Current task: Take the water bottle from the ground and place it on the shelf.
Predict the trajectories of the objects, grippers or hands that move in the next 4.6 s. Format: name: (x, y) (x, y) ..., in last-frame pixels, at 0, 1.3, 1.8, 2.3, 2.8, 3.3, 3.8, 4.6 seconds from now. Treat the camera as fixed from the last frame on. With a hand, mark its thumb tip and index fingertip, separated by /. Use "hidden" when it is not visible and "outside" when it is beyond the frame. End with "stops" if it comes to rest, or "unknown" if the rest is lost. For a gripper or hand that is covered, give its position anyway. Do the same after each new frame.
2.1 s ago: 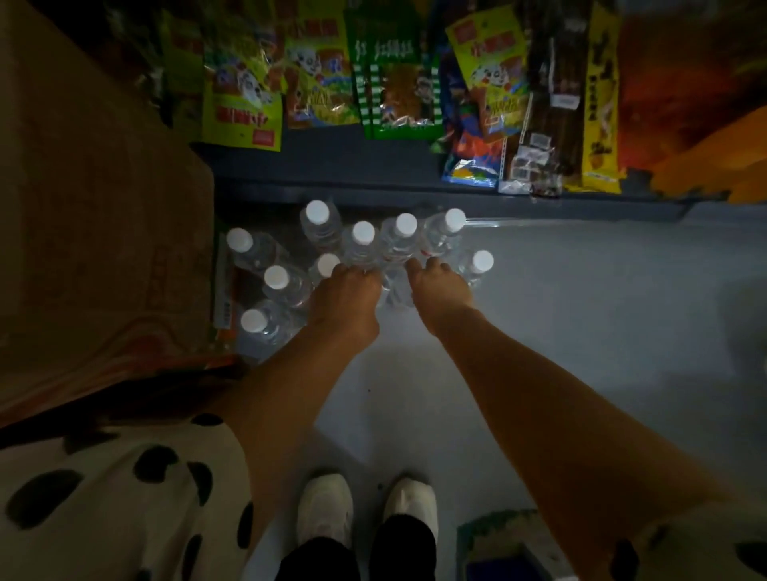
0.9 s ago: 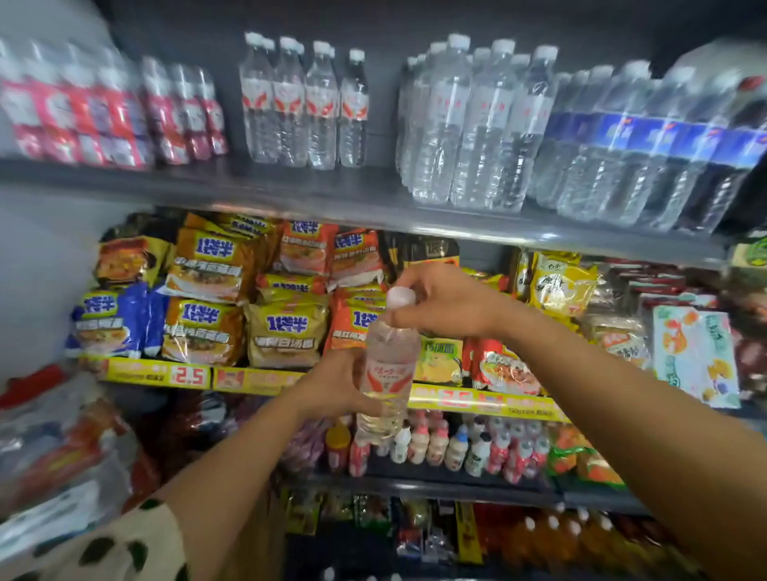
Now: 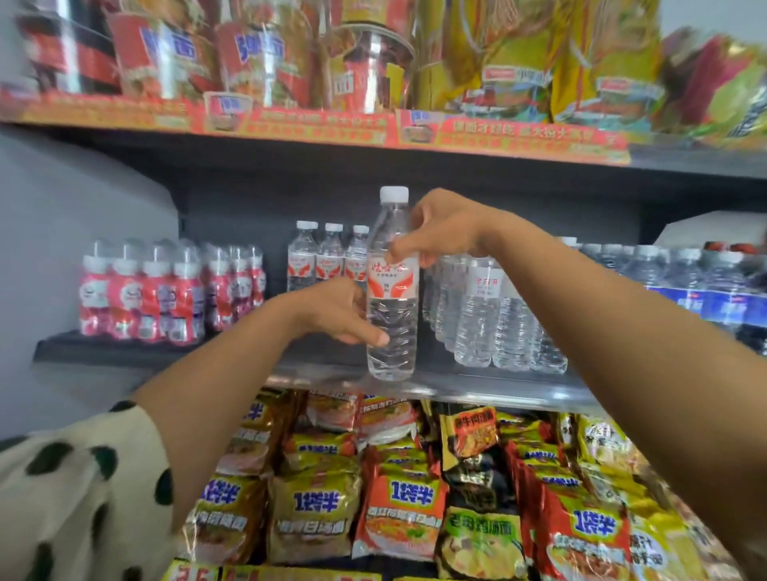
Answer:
left hand: (388, 341)/(382, 323) (377, 298)/(371, 293) (375, 294)/(370, 290) (371, 312)/(366, 302) (399, 401)/(391, 369) outside outside outside
right hand: (389, 257)/(413, 255) (381, 265)/(389, 252) (382, 267)/(390, 255) (395, 294)/(397, 272) (429, 394)/(429, 353) outside outside outside

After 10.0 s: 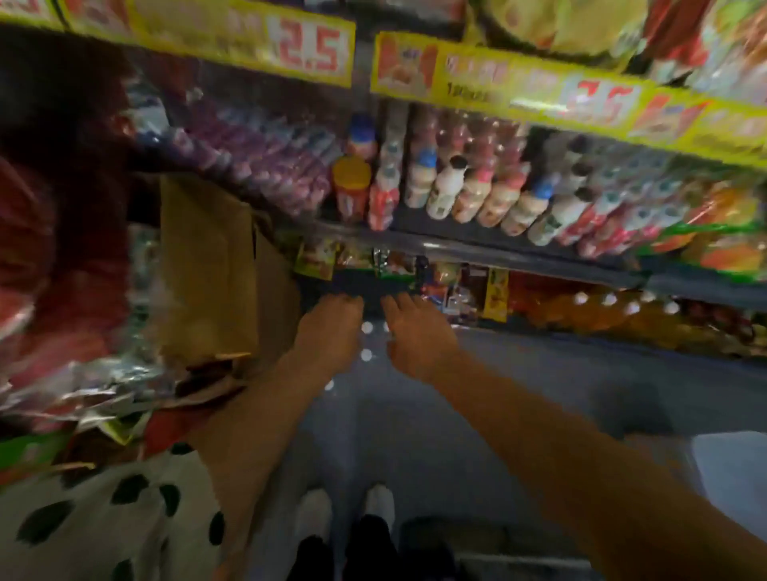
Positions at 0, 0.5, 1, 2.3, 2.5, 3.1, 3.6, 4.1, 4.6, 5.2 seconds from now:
left hand: (357, 327)/(358, 312) (314, 404)/(314, 386) (313, 403)/(317, 384) unknown
right hand: (394, 339)/(387, 296) (329, 399)/(325, 371) (333, 388)/(331, 370) unknown

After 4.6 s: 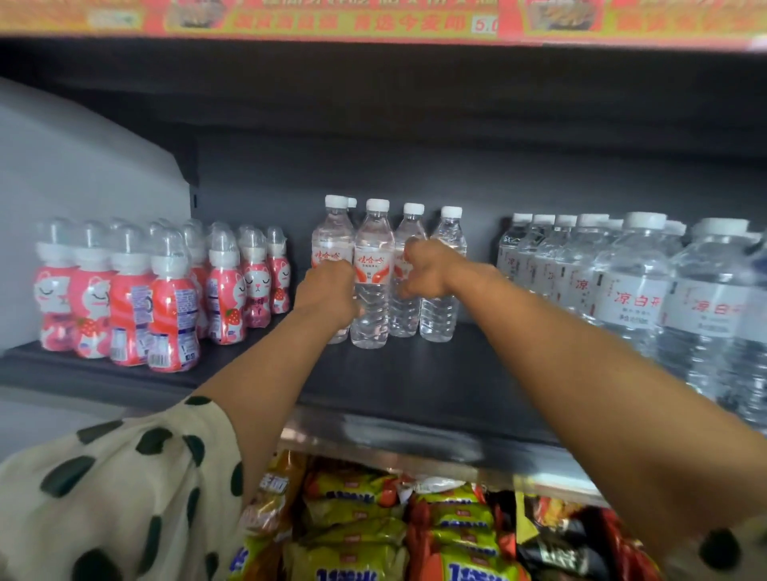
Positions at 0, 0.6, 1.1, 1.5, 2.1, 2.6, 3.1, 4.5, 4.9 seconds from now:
clear water bottle with red label: outside outside outside outside outside outside outside (420, 294) (448, 285)
left hand: (357, 309)/(349, 298) (480, 453)/(480, 421) outside outside outside outside outside (431, 366)/(411, 318) (466, 336)/(409, 293)
right hand: (395, 294)/(401, 265) (542, 455)/(534, 381) outside outside outside outside outside (437, 258)/(445, 233) (436, 254)/(454, 244)

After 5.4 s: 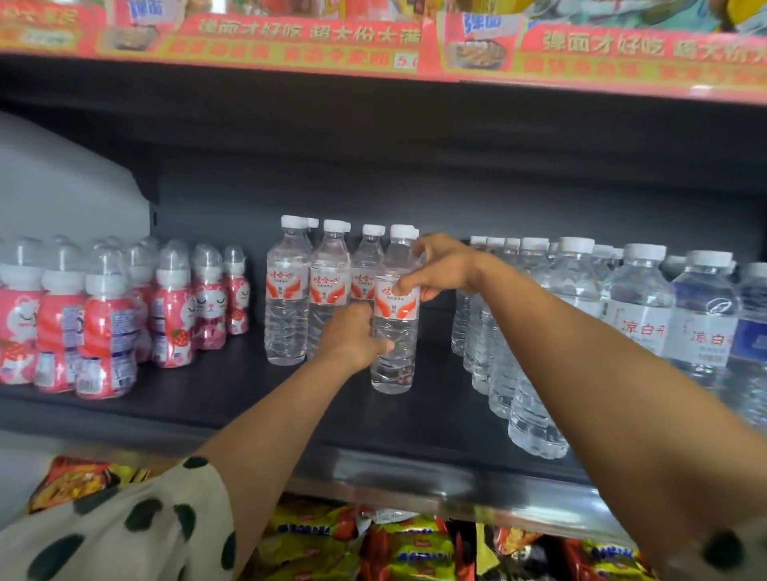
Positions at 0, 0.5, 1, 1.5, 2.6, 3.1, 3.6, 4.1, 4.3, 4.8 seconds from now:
clear water bottle with red label: (397, 310) (370, 301) (370, 300) (371, 290) stops
left hand: (394, 345)/(387, 328) (367, 329)/(353, 324) (361, 330)/(350, 323) (346, 409)/(340, 397) outside outside outside outside outside outside
right hand: (399, 292)/(405, 266) (373, 284)/(377, 262) (368, 290)/(384, 270) (424, 426)/(423, 370) outside outside outside outside outside outside

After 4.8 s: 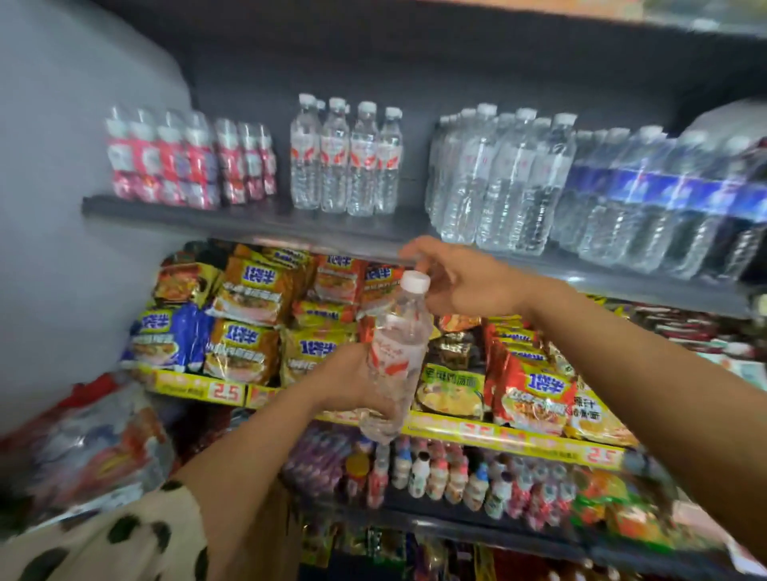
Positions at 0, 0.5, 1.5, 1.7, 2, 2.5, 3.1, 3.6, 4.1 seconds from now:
clear water bottle with red label: (395, 358) (364, 199) (390, 165) (390, 165) (390, 164) (390, 162) (390, 165) (390, 165) hidden
left hand: (392, 412)/(398, 373) (386, 258)/(364, 237) (393, 195)/(390, 182) (390, 201)/(390, 182) (386, 200)/(382, 188) (387, 195)/(376, 188) (365, 207)/(364, 197) (385, 270)/(386, 257) (454, 452)/(452, 436)
right hand: (421, 310)/(400, 268) (368, 198)/(377, 178) (398, 164)/(400, 155) (397, 165)/(401, 157) (396, 165)/(401, 163) (395, 164)/(398, 160) (399, 200)/(399, 180) (427, 268)/(427, 241) (484, 467)/(473, 436)

